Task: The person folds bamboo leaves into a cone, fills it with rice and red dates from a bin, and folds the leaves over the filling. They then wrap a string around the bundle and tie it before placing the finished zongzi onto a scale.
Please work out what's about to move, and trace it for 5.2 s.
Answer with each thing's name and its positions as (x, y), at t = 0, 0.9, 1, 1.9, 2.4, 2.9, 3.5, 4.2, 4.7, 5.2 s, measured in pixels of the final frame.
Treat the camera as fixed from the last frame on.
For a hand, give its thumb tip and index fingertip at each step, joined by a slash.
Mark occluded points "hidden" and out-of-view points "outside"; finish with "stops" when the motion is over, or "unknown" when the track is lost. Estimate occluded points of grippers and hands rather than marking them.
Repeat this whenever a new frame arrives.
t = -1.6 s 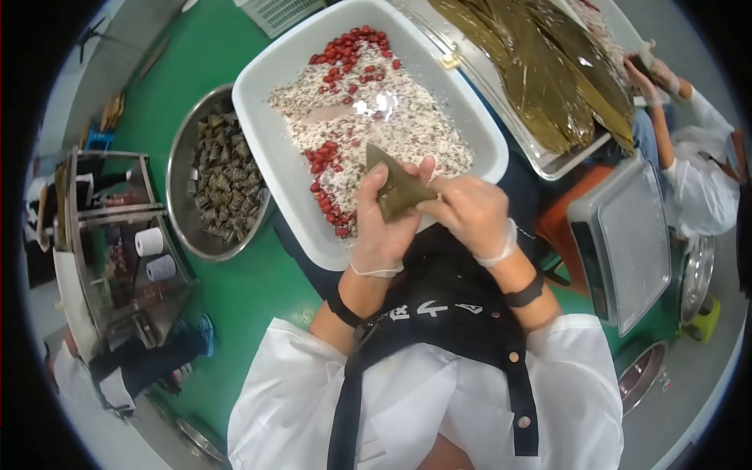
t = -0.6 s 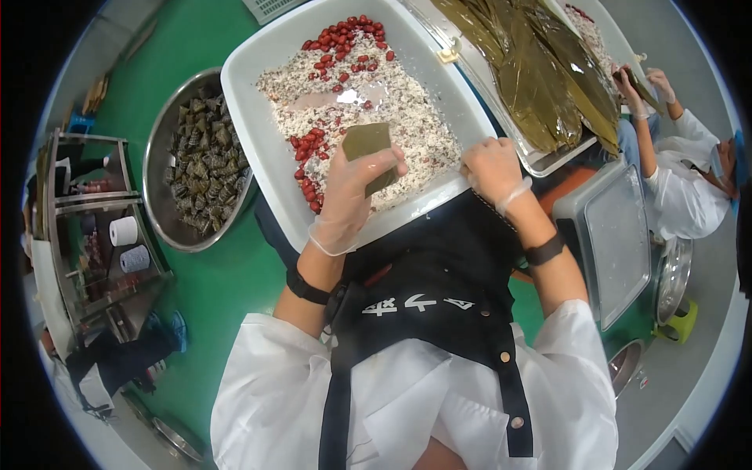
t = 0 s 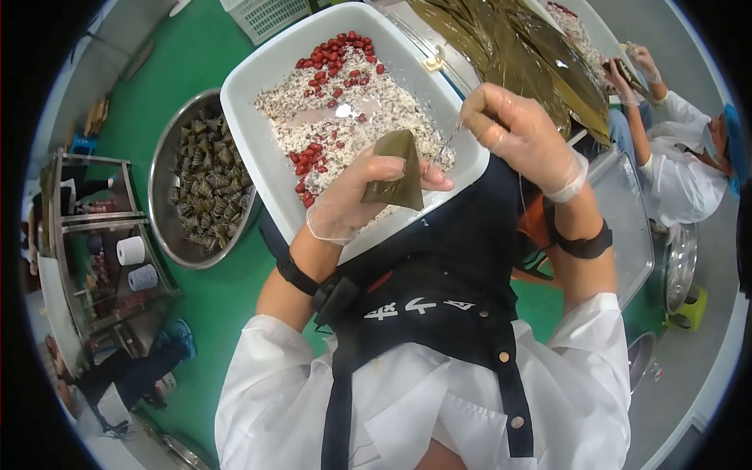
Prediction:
leaf-wrapped zongzi: (396, 170) (434, 163) (452, 182) (452, 198) (454, 202) (467, 158) (456, 155) (483, 166) (487, 182) (447, 185)
striped string: (450, 141) (464, 159) (457, 178) (452, 200) (449, 202) (468, 165) (470, 181) (485, 167) (501, 178) (468, 182)
left hand: (398, 161)/(430, 167) (431, 177)/(426, 143) (451, 199)/(453, 153) (439, 209)/(425, 122) (457, 240)/(437, 122) (467, 157)/(425, 114) (443, 174)/(439, 139) (484, 193)/(461, 147) (478, 216)/(462, 166) (435, 204)/(441, 164)
right hand: (473, 125)/(473, 125) (479, 176)/(480, 172) (462, 155)/(465, 150) (465, 182)/(459, 171) (456, 169)/(442, 163) (482, 171)/(457, 156) (486, 201)/(487, 194) (505, 188)/(479, 172) (509, 194)/(483, 163) (483, 198)/(479, 186)

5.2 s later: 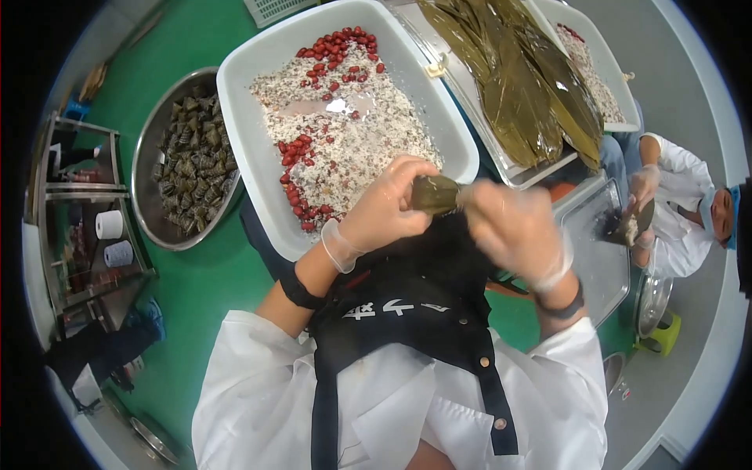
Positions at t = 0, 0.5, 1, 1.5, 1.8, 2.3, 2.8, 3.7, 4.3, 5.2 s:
leaf-wrapped zongzi: (436, 195) (428, 188) (431, 214) (434, 224) (426, 188) (430, 193) (400, 209) (380, 173) (376, 168) (374, 120)
striped string: (459, 196) (422, 222) (443, 214) (430, 195) (428, 190) (428, 187) (403, 209) (425, 204) (440, 200) (383, 136)
left hand: (422, 213)/(433, 173) (411, 212)/(415, 164) (404, 239)/(414, 189) (403, 239)/(417, 198) (395, 211)/(393, 168) (406, 198)/(391, 145) (399, 183)/(408, 173) (394, 175)/(377, 139) (385, 173)/(379, 135) (383, 115)/(375, 96)
right hand: (471, 213)/(469, 201) (429, 244)/(427, 235) (424, 192)/(414, 184) (437, 176)/(429, 168) (427, 188)/(416, 183) (424, 198)/(428, 162) (431, 205)/(415, 171) (384, 188)/(388, 176) (411, 152)/(412, 166) (403, 133)/(402, 121)

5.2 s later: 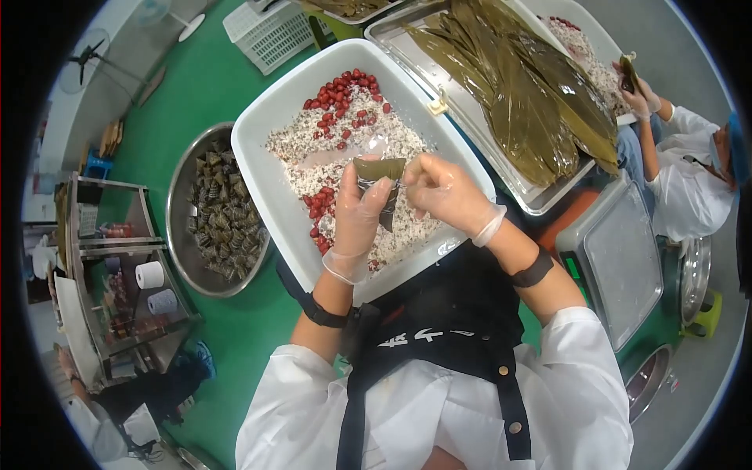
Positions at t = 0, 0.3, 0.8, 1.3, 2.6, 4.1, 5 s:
leaf-wrapped zongzi: (381, 184) (401, 169) (417, 84) (424, 91) hidden hidden hidden
striped string: (397, 186) (415, 181) (440, 97) (448, 109) (476, 301) stops
layered bamboo leaves: hidden hidden hidden hidden (540, 118) (484, 140) (492, 169)
left hand: (388, 180)/(378, 158) (399, 157)/(396, 142) (429, 89)/(416, 80) (436, 97)/(423, 84) (338, 171)/(303, 145) (469, 189)/(475, 160) (483, 180)/(479, 164)
right hand: (411, 192)/(408, 180) (433, 167)/(428, 163) (447, 85)/(445, 84) (448, 101)/(452, 102) (560, 136)/(567, 137) (517, 162)/(534, 170) (508, 217)/(507, 199)

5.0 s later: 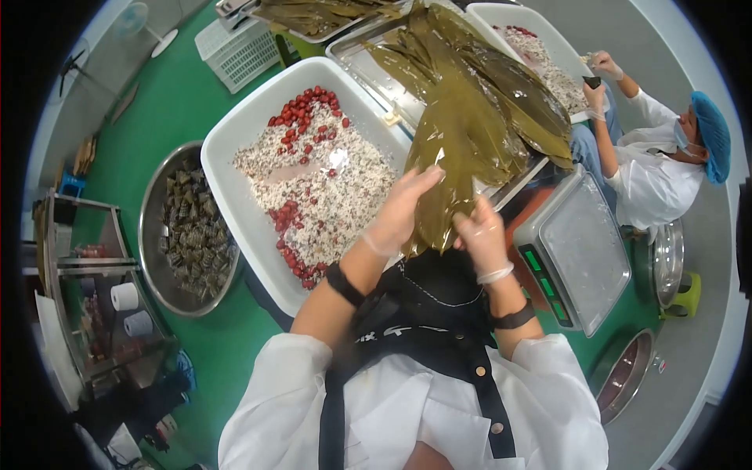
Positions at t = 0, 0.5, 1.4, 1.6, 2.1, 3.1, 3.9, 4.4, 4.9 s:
layered bamboo leaves: (441, 170) (432, 187) (429, 167) (429, 169) (429, 167) (404, 198) (357, 184) (357, 198) (340, 228)
left hand: (432, 180)/(428, 167) (428, 212)/(427, 185) (419, 169)/(414, 168) (415, 166)/(407, 166) (413, 170)/(411, 166) (376, 217)/(390, 201) (349, 181)/(334, 150) (339, 171)/(328, 146) (341, 176)/(345, 139)
right hand: (458, 213)/(457, 197) (443, 182)/(439, 173) (452, 114)/(456, 114) (450, 116)/(454, 116) (454, 117)/(459, 116) (426, 187)/(401, 161) (380, 179)/(356, 156) (366, 191)/(350, 165) (373, 192)/(354, 168)

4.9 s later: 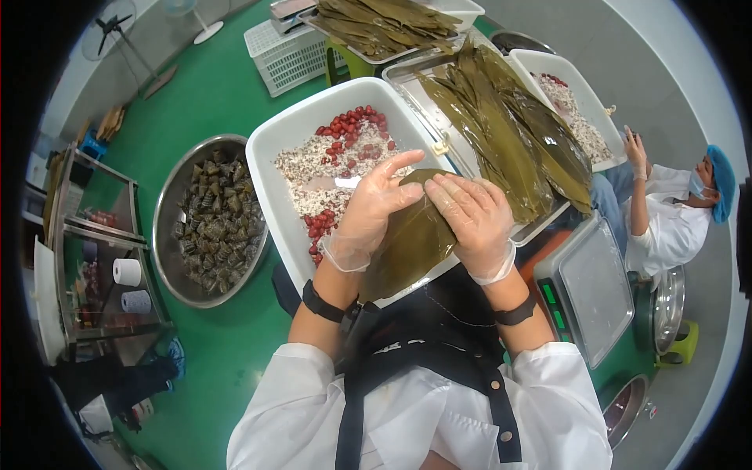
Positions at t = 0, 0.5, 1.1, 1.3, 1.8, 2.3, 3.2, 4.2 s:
layered bamboo leaves: (411, 235) (433, 216) (429, 227) (430, 228) (388, 208) (373, 236) (299, 254) (322, 263)
left hand: (422, 189)/(423, 158) (419, 188)/(415, 167) (412, 196)/(422, 184) (408, 195)/(423, 186) (336, 158)/(361, 155) (314, 189)/(341, 180) (263, 219)/(276, 211) (280, 229)/(300, 218)
right hand: (445, 207)/(436, 184) (446, 205)/(441, 182) (431, 216)/(426, 194) (429, 214)/(425, 195) (395, 218)/(398, 205) (370, 217)/(377, 209) (366, 259)/(366, 246) (372, 205)/(368, 200)

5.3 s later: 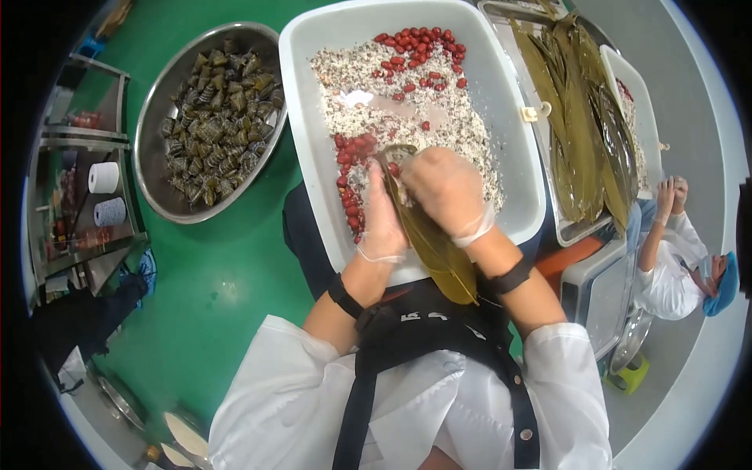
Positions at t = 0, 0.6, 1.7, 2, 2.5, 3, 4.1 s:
layered bamboo leaves: (428, 235) (405, 220) (426, 226) (436, 225) (431, 230) (447, 232) (581, 382)
red date: (394, 169) (372, 165) hidden hidden hidden hidden hidden
left hand: (371, 162)/(405, 156) (348, 152)/(387, 148) (362, 160)/(411, 155) (369, 164)/(418, 157) (371, 167)/(423, 159) (394, 156)/(440, 153) (606, 341)/(616, 344)
right hand: (423, 173)/(421, 165) (432, 217)/(430, 200) (432, 205)/(425, 199) (445, 202)/(443, 190) (453, 163)/(453, 152) (450, 222)/(451, 219) (591, 379)/(585, 371)

